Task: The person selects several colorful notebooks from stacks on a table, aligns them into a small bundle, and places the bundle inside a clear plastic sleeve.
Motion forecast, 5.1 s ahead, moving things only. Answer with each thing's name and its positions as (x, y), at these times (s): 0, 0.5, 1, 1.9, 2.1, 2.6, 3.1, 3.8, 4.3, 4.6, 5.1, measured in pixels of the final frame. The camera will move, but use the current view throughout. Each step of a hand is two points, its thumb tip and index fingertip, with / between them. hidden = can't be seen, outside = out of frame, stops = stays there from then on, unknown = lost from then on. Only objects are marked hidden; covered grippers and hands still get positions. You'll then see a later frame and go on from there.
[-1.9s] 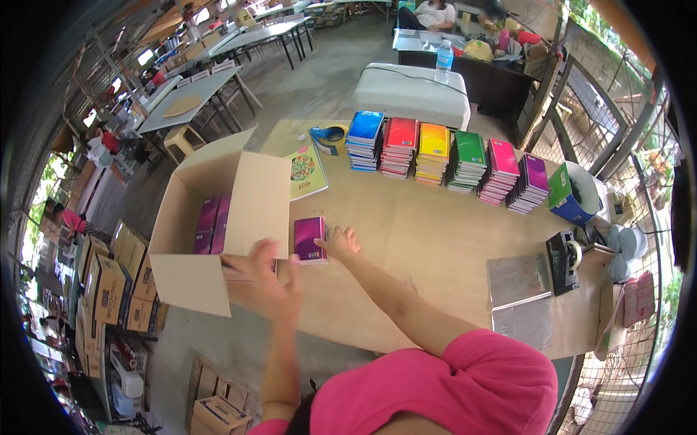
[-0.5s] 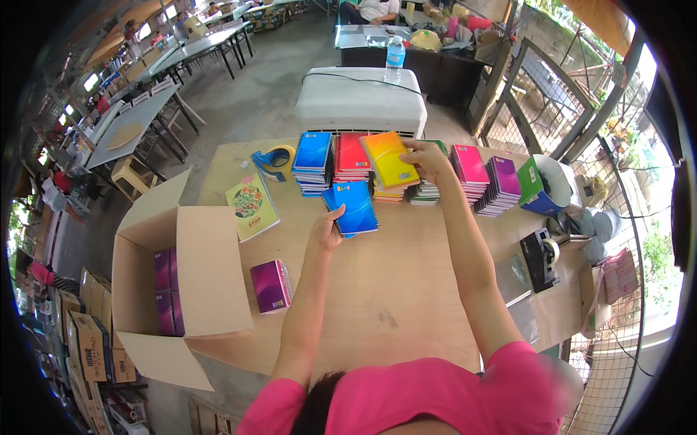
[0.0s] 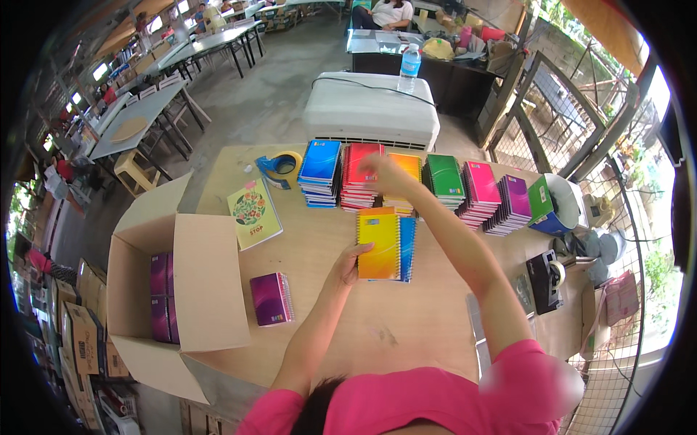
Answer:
bundle of colorful spiral notebooks: (383, 245) (357, 236) (362, 236) (404, 232) (409, 245) (427, 248) (422, 251) (435, 270) (488, 322) (543, 364) (550, 351)
yellow spiral notebook: (378, 244) (349, 238) (355, 241) hidden hidden hidden hidden hidden hidden hidden hidden
red spiral notebook: (360, 162) (366, 163) (395, 159) (398, 229) (399, 243) hidden hidden hidden hidden hidden hidden
green spiral notebook: (444, 175) (444, 175) (444, 175) (447, 171) (417, 211) (422, 249) hidden hidden hidden hidden hidden
pink spiral notebook: (484, 182) (484, 182) (484, 182) (484, 182) (484, 182) (484, 183) (417, 251) (433, 270) hidden hidden hidden
purple spiral notebook: (517, 196) (517, 196) (517, 196) (517, 196) (517, 196) (517, 196) (517, 196) (516, 198) (476, 311) (473, 320) (468, 333)
blue spiral notebook: hidden hidden hidden hidden hidden hidden hidden hidden hidden (542, 338) (532, 310)
left hand: (368, 240)/(380, 229) (360, 238)/(349, 217) (358, 236)/(354, 218) (392, 225)/(394, 214) (389, 229)/(400, 223) (418, 243)/(421, 232) (411, 243)/(418, 234) (430, 264)/(426, 247) (469, 316)/(472, 303) (515, 386)/(543, 374) (532, 365)/(547, 353)
right hand: (361, 190)/(358, 165) (376, 161)/(386, 152) (399, 152)/(404, 146) (449, 173)/(457, 165) (428, 219)/(435, 206) (485, 187)/(500, 180) (444, 236)/(450, 226) (530, 216)/(530, 209) (469, 357)/(478, 329) (544, 332)/(513, 339) (546, 315)/(513, 332)

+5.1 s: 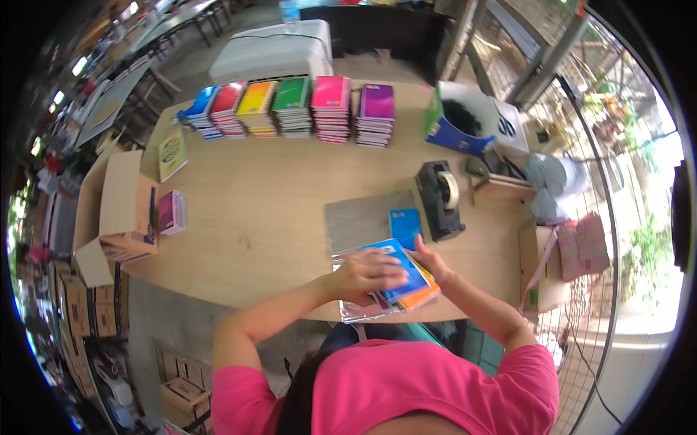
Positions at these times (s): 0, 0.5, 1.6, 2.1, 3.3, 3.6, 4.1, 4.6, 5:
bundle of colorful spiral notebooks: (399, 276) (330, 245) (332, 254) (337, 253) (343, 252) (340, 258) (347, 264) (375, 253) (396, 238)
purple spiral notebook: (299, 239) (316, 254) (314, 266) (315, 269) (323, 263) (333, 265) (352, 269) (373, 272) (388, 254)
blue spiral notebook: (405, 226) (408, 233) (393, 249) (393, 227) (404, 232) (400, 252) (392, 260) hidden hidden
left hand: (389, 296)/(403, 281) (311, 250)/(327, 230) (306, 257)/(328, 233) (305, 256)/(329, 233) (314, 254)/(339, 233) (308, 259)/(334, 233) (309, 263)/(340, 238) (371, 275)/(368, 232) (361, 279)/(343, 232)
right hand: (421, 234)/(385, 253) (406, 236)/(423, 220) (398, 235)/(400, 213) (408, 253)/(405, 260) (426, 246)/(429, 237) (421, 268)/(420, 269) (423, 271)/(414, 268) (387, 272)/(404, 216) (399, 248)/(410, 228)

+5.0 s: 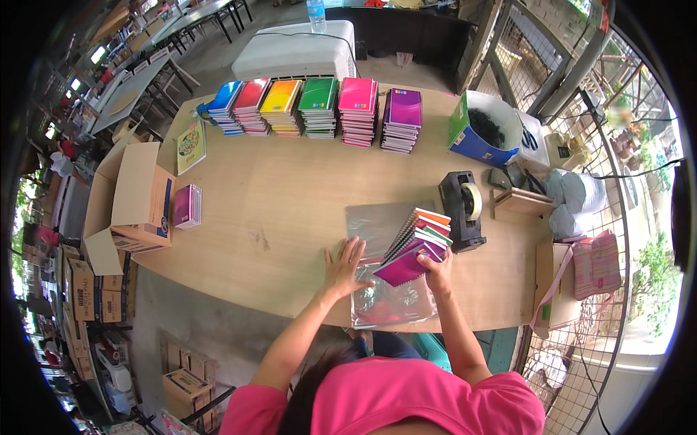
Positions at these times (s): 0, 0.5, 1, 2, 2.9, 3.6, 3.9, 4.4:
bundle of colorful spiral notebooks: (415, 247) (386, 236) (385, 236) (400, 226) (394, 250) (394, 245) stops
left hand: (378, 286)/(361, 239) (391, 261)/(369, 216) (392, 255)/(372, 219) (399, 254)/(387, 209) (361, 279)/(348, 221) (362, 278)/(348, 223) (369, 301)/(369, 291) (374, 276)/(373, 262)
right hand: (418, 257)/(429, 237) (380, 260)/(410, 211) (380, 259)/(397, 219) (393, 247)/(423, 201) (379, 254)/(389, 231) (382, 244)/(389, 219) (410, 294)/(418, 282) (430, 276)/(431, 272)

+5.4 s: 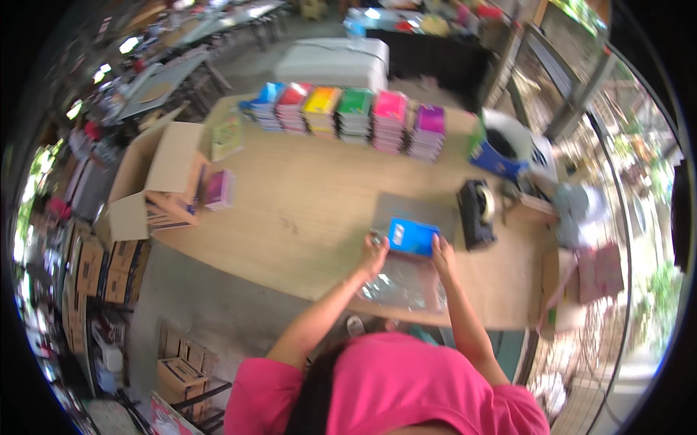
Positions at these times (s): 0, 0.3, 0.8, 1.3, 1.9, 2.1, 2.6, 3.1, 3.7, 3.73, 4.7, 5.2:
clear plastic sheet: (408, 252) (402, 253) (411, 250) (413, 252) (409, 251) (411, 243) stops
left hand: (389, 239)/(380, 234) (387, 241)/(377, 235) (394, 280)/(392, 276) (399, 287)/(393, 283) (401, 278)/(405, 272) (394, 262)/(400, 258) (419, 277)/(427, 249) (417, 289)/(427, 259) (415, 290)/(424, 264) (414, 291)/(423, 264) (422, 281)/(420, 252) (424, 281)/(421, 249)
right hand: (434, 235)/(436, 239) (440, 238)/(435, 250) (421, 298)/(423, 292) (425, 304)/(430, 288) (407, 290)/(410, 281) (429, 271)/(430, 266) (442, 231)/(444, 229) (407, 211)/(415, 233) (426, 215)/(426, 215) (426, 215)/(426, 215) (421, 207)/(417, 204) (420, 217)/(419, 213)

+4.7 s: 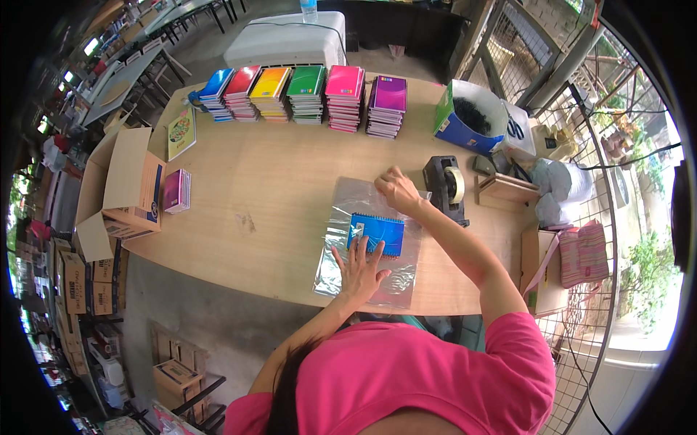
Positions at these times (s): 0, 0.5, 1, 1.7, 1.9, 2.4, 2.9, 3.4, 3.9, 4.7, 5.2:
left hand: (388, 272)/(383, 242) (390, 271)/(384, 239) (392, 270)/(389, 240) (387, 260)/(374, 226) (362, 262)/(367, 237) (360, 241)/(363, 225) (370, 252)/(371, 236) (368, 252)/(368, 237) (367, 252)/(366, 237) (366, 250)/(371, 227) (378, 253)/(360, 236)
right hand: (382, 191)/(378, 187) (382, 201)/(381, 197) (379, 227)/(374, 225) (373, 241)/(371, 233) (379, 253)/(379, 230) (380, 256)/(378, 232) (424, 254)/(417, 245) (446, 263)/(445, 257) (460, 224)/(458, 230) (381, 246)/(413, 212) (374, 248)/(385, 207)

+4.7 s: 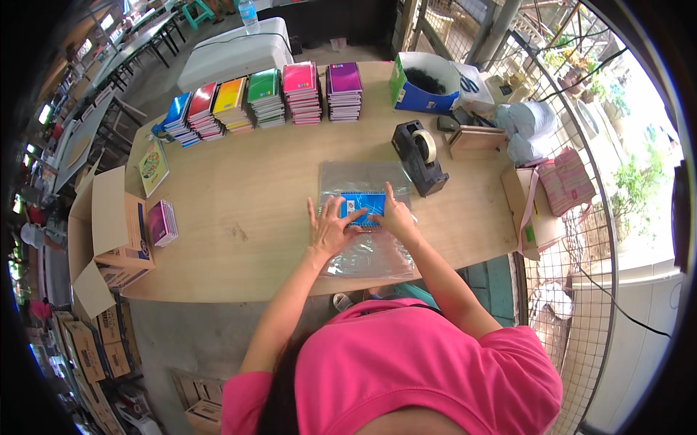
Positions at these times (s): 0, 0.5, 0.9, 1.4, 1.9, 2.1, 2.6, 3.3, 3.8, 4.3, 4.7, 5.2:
left hand: (357, 227)/(356, 204) (369, 227)/(348, 216) (371, 239)/(339, 207) (348, 240)/(364, 213) (339, 237)/(371, 217) (339, 236)/(377, 222) (376, 230)/(384, 210) (381, 228)/(366, 197) (372, 232)/(360, 208) (372, 216)/(364, 211) (370, 214)/(356, 191) (362, 223)/(362, 214)
right hand: (370, 221)/(391, 182) (364, 224)/(364, 183) (368, 231)/(379, 189) (402, 208)/(393, 197) (389, 206)/(389, 204) (379, 209)/(381, 205) (373, 209)/(374, 159) (372, 210)/(366, 164) (372, 211)/(363, 168) (368, 196)/(364, 188) (377, 221)/(368, 209) (408, 196)/(409, 182)

